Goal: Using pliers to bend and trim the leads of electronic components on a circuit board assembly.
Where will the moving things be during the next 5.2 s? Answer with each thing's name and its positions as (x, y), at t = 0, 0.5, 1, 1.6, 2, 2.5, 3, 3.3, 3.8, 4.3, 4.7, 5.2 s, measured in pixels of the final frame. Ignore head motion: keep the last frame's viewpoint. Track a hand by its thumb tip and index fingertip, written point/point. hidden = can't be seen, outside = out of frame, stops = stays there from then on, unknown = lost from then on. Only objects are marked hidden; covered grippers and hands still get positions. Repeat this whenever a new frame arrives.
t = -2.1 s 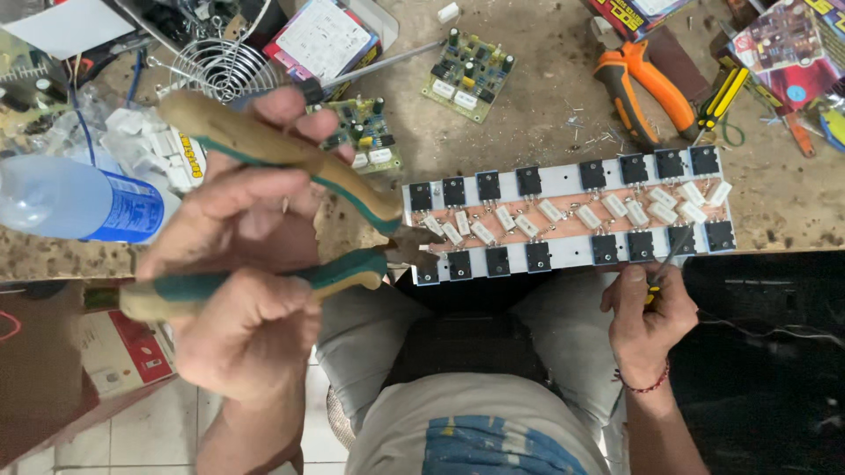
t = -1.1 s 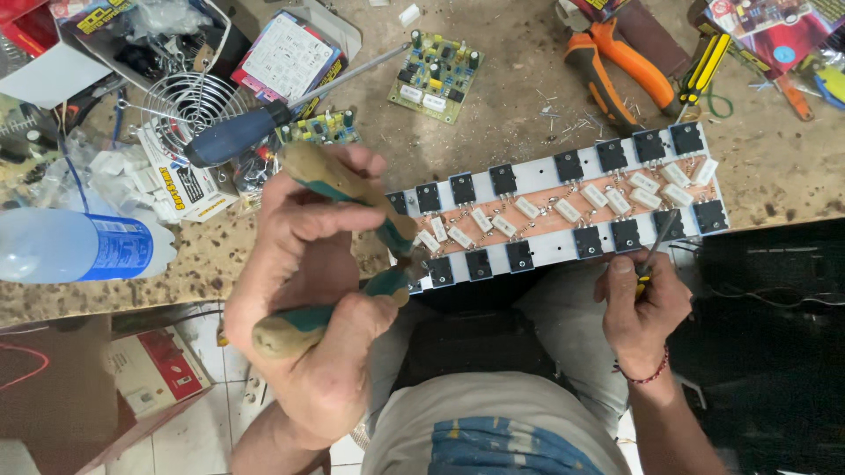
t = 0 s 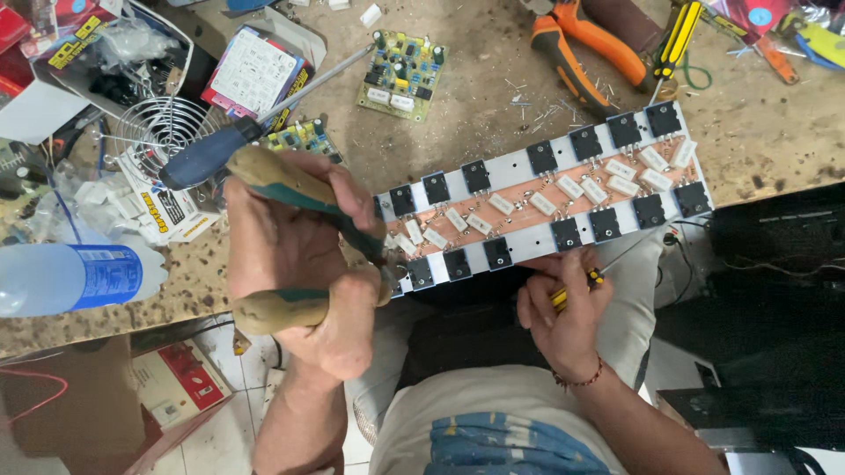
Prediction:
tan and green pliers: (337, 244) (342, 239) (268, 158) (317, 100) (316, 81) (290, 86) (242, 60) (241, 51) (267, 71) (306, 290) (290, 303) (279, 273)
aluminium heatsink with transistor circuit board: (541, 201) (542, 201) (557, 189) (564, 177) (545, 143) (540, 155) (557, 145) (558, 138) (561, 147) (563, 213) (540, 206) (516, 193)
small yellow and black screwdriver: (588, 284) (598, 274) (624, 255) (641, 216) (623, 158) (611, 185) (620, 173) (624, 169) (625, 193) (619, 276) (594, 278) (582, 258)
left hand: (354, 262)/(320, 204) (351, 249)/(322, 203) (286, 138)/(251, 58) (312, 52)/(299, 23) (305, 13)/(320, 14) (286, 26)/(298, 29) (243, 8)/(261, 24) (243, 30)/(264, 13) (291, 72)/(307, 46) (316, 335)/(277, 238) (310, 347)/(247, 245) (297, 289)/(293, 227)
right hand: (574, 252)/(553, 264) (564, 249)/(564, 265) (587, 216)/(575, 242) (579, 175)/(586, 213) (555, 132)/(560, 170) (557, 148)/(563, 201) (572, 141)/(588, 165) (568, 138)/(589, 168) (577, 172)/(604, 182) (578, 260)/(603, 277) (553, 261)/(582, 278) (533, 249)/(544, 263)

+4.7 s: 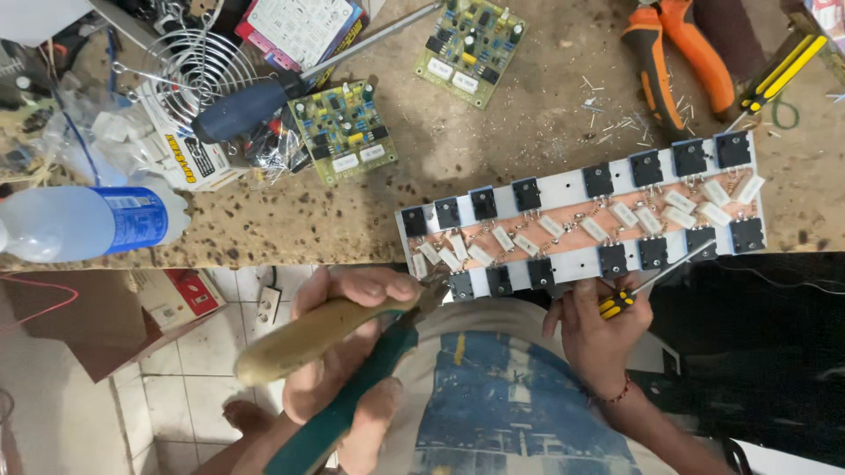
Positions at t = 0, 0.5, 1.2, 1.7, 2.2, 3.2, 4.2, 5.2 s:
tan and green pliers: (363, 343) (371, 324) (339, 357) (358, 334) (369, 339) (340, 341) (409, 330) (364, 334)
aluminium heatsink with transistor circuit board: (581, 218) (557, 200) (558, 205) (559, 203) (559, 200) (557, 203) (565, 199) (564, 196)
small yellow and black screwdriver: (619, 302) (613, 282) (516, 206) (490, 198) stops
left hand: (380, 386)/(322, 277) (385, 352)/(372, 266) (382, 349)/(349, 255) (397, 351)/(354, 272) (398, 359)/(363, 294) (371, 350)/(318, 241) (432, 320)/(375, 263) (390, 345)/(333, 252)
right hand: (583, 278)/(606, 298) (567, 262)/(573, 276) (508, 192)/(516, 154) (487, 185)/(504, 145) (492, 189)/(506, 140) (495, 192)/(501, 142) (489, 182)/(504, 143) (490, 182)/(503, 145)

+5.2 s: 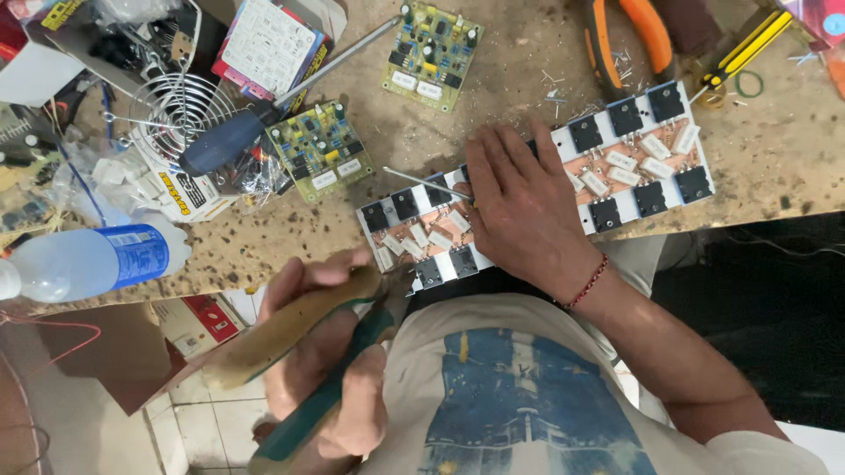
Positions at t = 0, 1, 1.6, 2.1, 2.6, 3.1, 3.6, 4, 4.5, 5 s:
tan and green pliers: (323, 336) outside outside outside outside (291, 24) stops
small yellow and black screwdriver: (462, 197) (675, 18) (622, 1) (601, 224) (494, 359) (581, 338) (584, 7) (583, 3) (545, 333) (536, 304)
orange-handled cutting pliers: (625, 29) (625, 29) outside (515, 249) (438, 365) (494, 335) (551, 18) (539, 4) (551, 32) (551, 32)
left hand: (358, 345)/(298, 264) outside outside (333, 1)/(355, 22) (384, 375)/(388, 360) (354, 358)/(354, 344) (256, 160)/(220, 120) (257, 158)/(228, 128) (413, 297)/(417, 284) (412, 280)/(417, 277)
right hand: (460, 183)/(467, 146) (649, 24)/outside (593, 31)/(647, 23) (552, 275)/(545, 248) (462, 400)/(454, 372) (524, 355)/(516, 313) (555, 58)/outside (539, 28)/outside (518, 319)/(516, 313) (506, 296)/(504, 291)

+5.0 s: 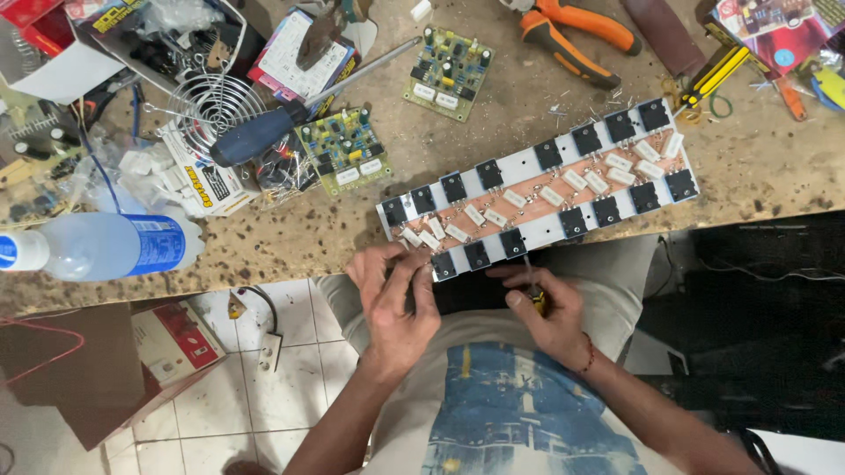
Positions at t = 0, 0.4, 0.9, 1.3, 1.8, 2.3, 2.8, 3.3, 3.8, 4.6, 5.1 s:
aluminium heatsink with transistor circuit board: (539, 191) (561, 198) (522, 165) (512, 163) (513, 168) (513, 164) (510, 166) (512, 165) (513, 168) (543, 192) (561, 191)
small yellow and black screwdriver: (537, 297) (552, 304) (520, 293) (548, 302) (529, 300) (509, 279) (500, 288) (499, 283) (473, 286) (525, 360) (517, 345)
left hand: (424, 265)/(429, 261) (432, 276)/(436, 280) (418, 260)/(425, 247) (392, 281)/(409, 250) (391, 283)/(407, 253) (395, 283)/(418, 243) (394, 282)/(414, 248) (394, 279)/(411, 245) (394, 283)/(410, 249) (433, 275)/(434, 275) (446, 284)/(440, 293)
right hand: (509, 289)/(506, 286) (509, 290)/(513, 280) (538, 300)/(514, 260) (531, 316)/(518, 297) (523, 311)/(513, 312) (501, 289)/(500, 297) (503, 301)/(478, 290) (521, 299)/(482, 280) (488, 307)/(481, 299) (500, 358)/(518, 322) (526, 344)/(503, 363)

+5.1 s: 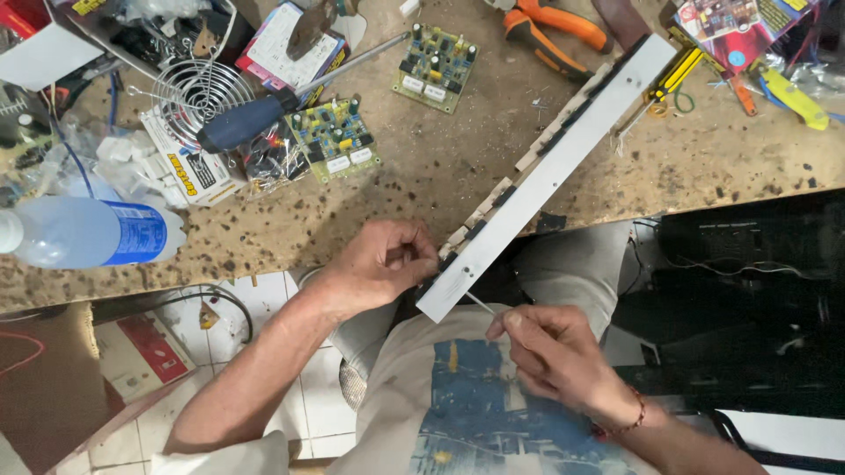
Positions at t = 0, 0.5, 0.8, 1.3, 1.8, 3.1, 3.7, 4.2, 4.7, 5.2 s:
aluminium heatsink with transistor circuit board: (541, 178) (547, 174) (535, 165) (528, 163) (526, 159) (546, 173) (553, 208) (533, 214) (512, 214) (513, 209)
small yellow and black screwdriver: (504, 321) (509, 321) (496, 312) (514, 310) (515, 308) (494, 307) (500, 322) (493, 314) (526, 292) (525, 288)
left hand: (436, 264)/(430, 272) (431, 249)/(429, 255) (411, 250)/(431, 246) (436, 272)/(434, 244) (415, 271)/(420, 243) (414, 257)/(421, 234) (438, 304)/(406, 277) (408, 281)/(394, 274) (389, 266)/(387, 257) (400, 246)/(392, 218)
right hand: (513, 318)/(492, 339) (502, 326)/(506, 305) (491, 322)/(488, 298) (492, 319)/(488, 293) (490, 318)/(486, 291) (482, 307)/(467, 296) (483, 324)/(484, 306) (475, 314)/(476, 304) (502, 279)/(506, 275) (505, 274)/(507, 275)

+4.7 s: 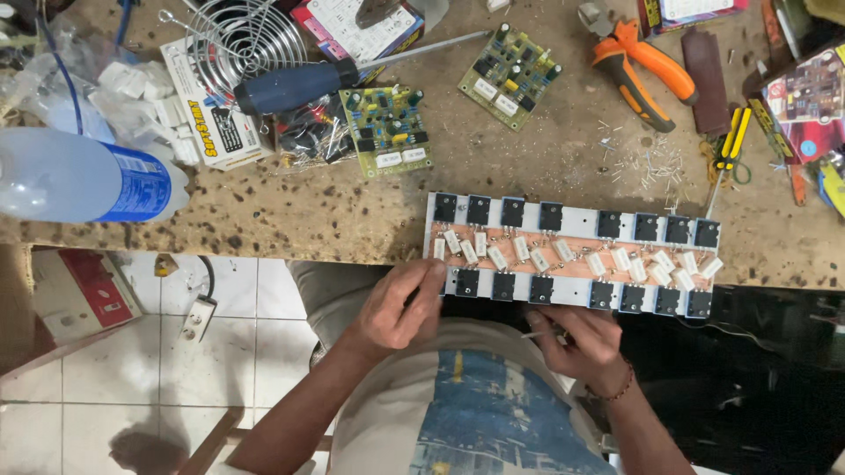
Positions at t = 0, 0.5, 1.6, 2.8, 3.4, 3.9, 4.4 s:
aluminium heatsink with transistor circuit board: (572, 256) (573, 253) (579, 244) (580, 242) (586, 244) (575, 243) (577, 243)
small yellow and black screwdriver: (557, 334) (556, 330) (611, 325) (581, 316) (690, 304) (440, 284) (440, 283)
left hand: (430, 284)/(439, 279) (457, 271)/(460, 241) (478, 305)/(445, 259) (472, 301)/(453, 256) (444, 290)/(436, 258) (388, 306)/(367, 273) (382, 297)/(363, 263)
right hand: (534, 314)/(538, 310) (538, 310)/(540, 311) (572, 300)/(575, 296) (550, 286)/(548, 282) (642, 278)/(650, 263) (476, 277)/(473, 280) (480, 281)/(474, 287)

